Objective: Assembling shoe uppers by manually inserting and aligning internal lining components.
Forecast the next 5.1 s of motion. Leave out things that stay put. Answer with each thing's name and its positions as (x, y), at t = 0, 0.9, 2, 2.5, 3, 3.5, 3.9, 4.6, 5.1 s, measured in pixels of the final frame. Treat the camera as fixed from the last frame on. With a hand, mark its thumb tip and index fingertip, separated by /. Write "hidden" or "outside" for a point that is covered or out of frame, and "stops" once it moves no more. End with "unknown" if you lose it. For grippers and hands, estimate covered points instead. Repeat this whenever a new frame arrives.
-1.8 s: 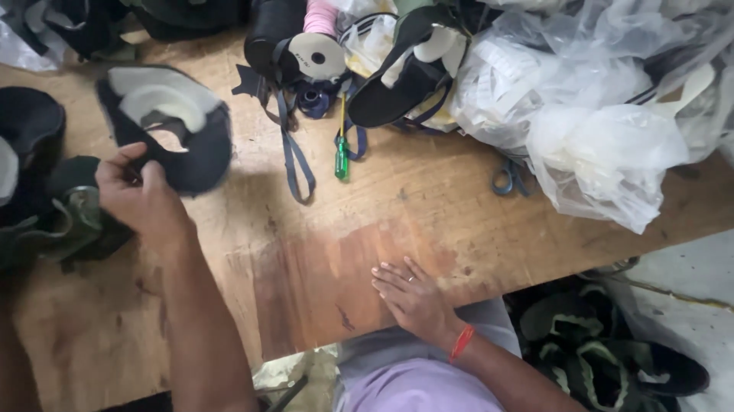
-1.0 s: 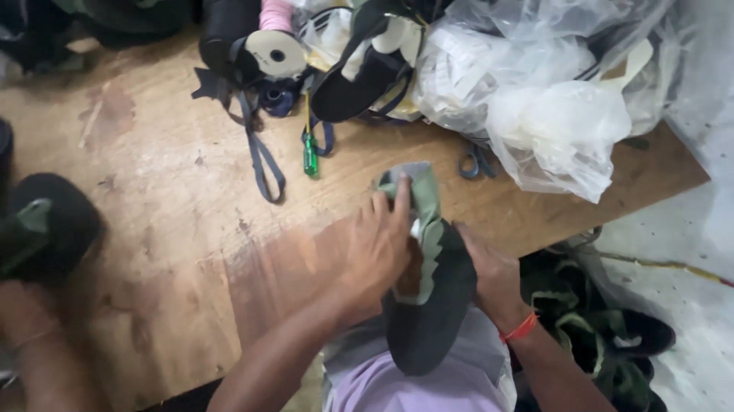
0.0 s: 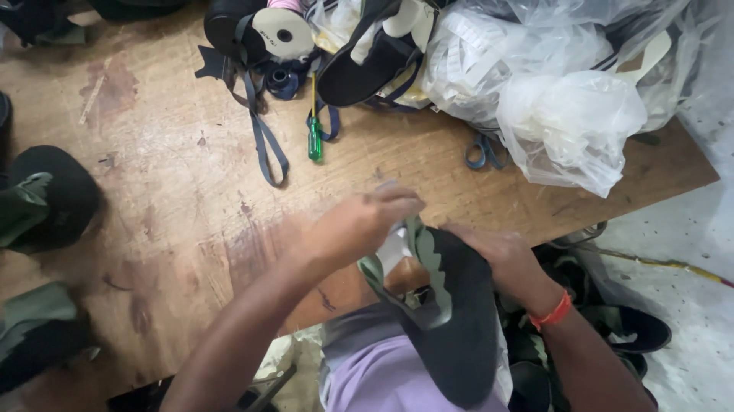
black and green shoe upper: (436, 298) (386, 175) (415, 159) (419, 159) (402, 145) (421, 143) (425, 170) (423, 184) (418, 180)
left hand: (394, 220)/(420, 202) (399, 232)/(412, 220) (390, 201)/(394, 190) (404, 203)/(406, 176) (412, 204)/(405, 177) (413, 206)/(406, 181) (411, 201)/(411, 184) (420, 203)/(422, 183) (417, 218)/(412, 200)
right hand: (460, 254)/(449, 224) (398, 240)/(400, 236) (416, 191)/(418, 168) (418, 183)/(424, 170) (400, 190)/(396, 181) (411, 175)/(418, 172) (416, 189)/(414, 185) (423, 199)/(418, 178) (415, 203)/(413, 177)

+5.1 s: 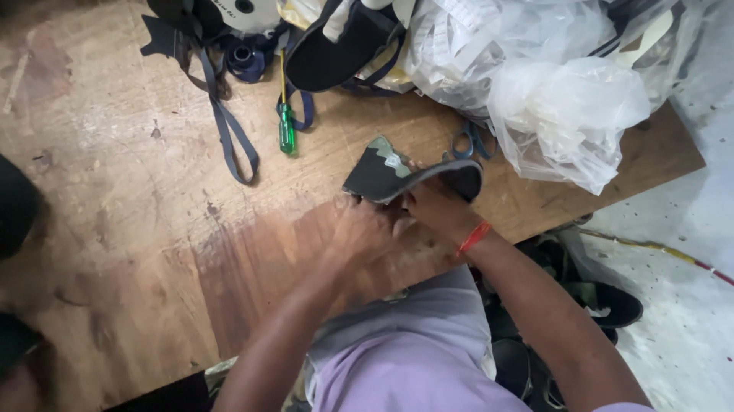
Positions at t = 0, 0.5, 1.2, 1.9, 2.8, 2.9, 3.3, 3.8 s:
black and green shoe upper: (407, 175) (417, 178) (390, 168) (414, 172) (411, 146) (411, 145) (400, 165) (395, 183)
left hand: (409, 219)/(402, 198) (400, 213)/(410, 203) (375, 219)/(381, 192) (411, 185)/(412, 148) (402, 165)/(402, 165) (407, 152)/(404, 162) (403, 167)/(394, 167) (382, 227)/(392, 202)
right hand: (403, 198)/(400, 169) (400, 225)/(398, 194) (402, 207)/(395, 184) (428, 205)/(426, 194) (419, 183)/(420, 170) (418, 183)/(420, 174) (417, 200)/(410, 176) (409, 208)/(408, 198)

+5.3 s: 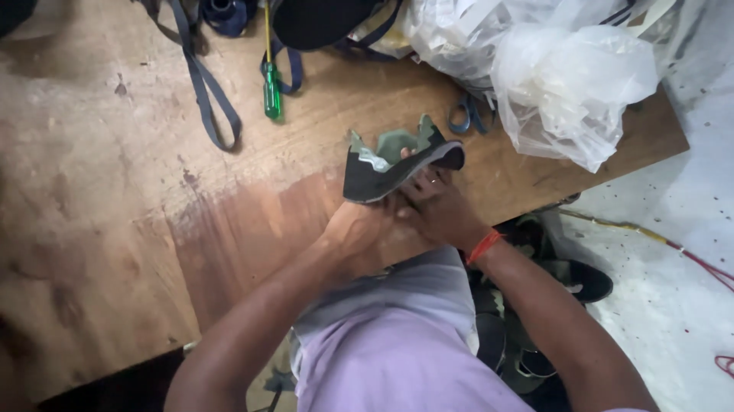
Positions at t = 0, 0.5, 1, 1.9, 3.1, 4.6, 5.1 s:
black and green shoe upper: (398, 162) (404, 155) (405, 150) (362, 163) (357, 149) (373, 156) (335, 184)
left hand: (382, 213)/(388, 186) (376, 227)/(368, 233) (375, 201)/(373, 202) (352, 163)/(356, 151) (363, 155)/(366, 137) (389, 226)/(385, 212) (388, 199)/(390, 167)
right hand: (404, 214)/(398, 185) (414, 195)/(404, 164) (396, 169)/(393, 156) (381, 174)/(377, 153) (393, 179)/(386, 163) (380, 192)/(377, 179) (393, 159)/(379, 131)

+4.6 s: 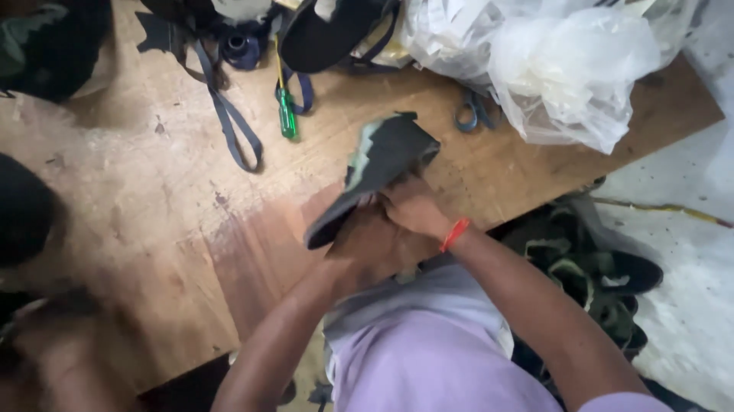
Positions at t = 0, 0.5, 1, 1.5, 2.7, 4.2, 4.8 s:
black and green shoe upper: (378, 169) (341, 196) (398, 163) (393, 171) (404, 168) (409, 168) (408, 182)
left hand: (397, 233)/(394, 220) (395, 207)/(393, 177) (376, 194)/(374, 182) (361, 184)/(353, 170) (371, 195)/(368, 183) (409, 240)/(396, 195) (418, 253)/(397, 225)
right hand: (388, 201)/(385, 190) (388, 168)/(373, 144) (396, 200)/(376, 181) (397, 179)/(379, 160) (394, 157)/(394, 148) (400, 174)/(384, 164) (391, 203)/(377, 189)

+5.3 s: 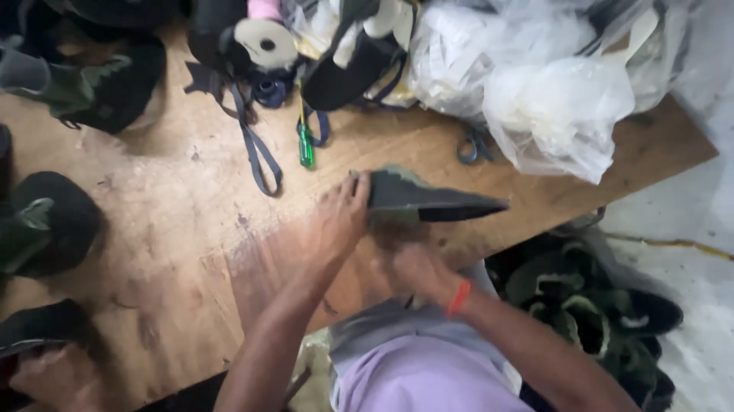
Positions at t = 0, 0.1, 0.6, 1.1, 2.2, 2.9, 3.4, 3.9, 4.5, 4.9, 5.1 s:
black and green shoe upper: (358, 54) (358, 54) (358, 54) outside (401, 250) (358, 178) (376, 168) (401, 159) (399, 169) (379, 163) (395, 154)
left hand: (369, 208)/(370, 167) (372, 210)/(380, 174) (310, 106)/(293, 86) (327, 38)/(314, 36) (336, 191)/(336, 150) (382, 223)/(388, 204) (371, 205)/(368, 180) (386, 200)/(387, 189) (400, 215)/(398, 201) (407, 217)/(399, 196) (404, 215)/(392, 190)
right hand: (380, 272)/(378, 260) (368, 307)/(364, 303) (378, 255)/(378, 234) (382, 257)/(382, 234) (440, 232)/(441, 195) (414, 218)/(413, 217) (406, 193)/(402, 190) (408, 182)/(415, 170) (412, 184)/(412, 180) (372, 192)/(371, 190) (389, 182)/(389, 173)

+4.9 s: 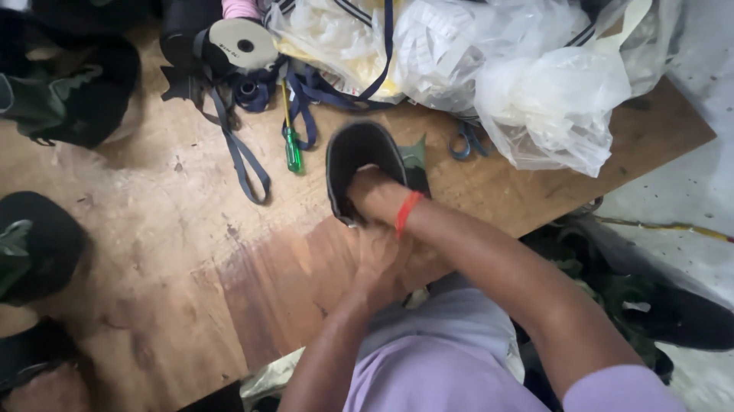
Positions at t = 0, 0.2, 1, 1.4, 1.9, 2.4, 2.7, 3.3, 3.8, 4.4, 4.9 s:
black and green shoe upper: (373, 169) (391, 158) (399, 177) (399, 180) (406, 177) (367, 164) (371, 180) (378, 181) (381, 190) (379, 188) (379, 209)
left hand: (405, 221)/(395, 200) (402, 220)/(389, 195) (396, 207)/(387, 180) (402, 223)/(395, 200) (399, 217)/(398, 206) (360, 201)/(366, 187) (371, 233)/(380, 219) (382, 196)/(378, 180) (379, 207)/(381, 191) (377, 212)/(381, 193) (380, 250)/(389, 222)
right hand: (368, 196)/(367, 194) (385, 184)/(385, 175) (403, 199)/(396, 189) (406, 196)/(388, 177) (399, 206)/(394, 194) (402, 216)/(388, 200) (397, 213)/(383, 192) (403, 217)/(401, 204) (398, 208)/(404, 202) (399, 214)/(392, 200) (396, 234)/(387, 206)

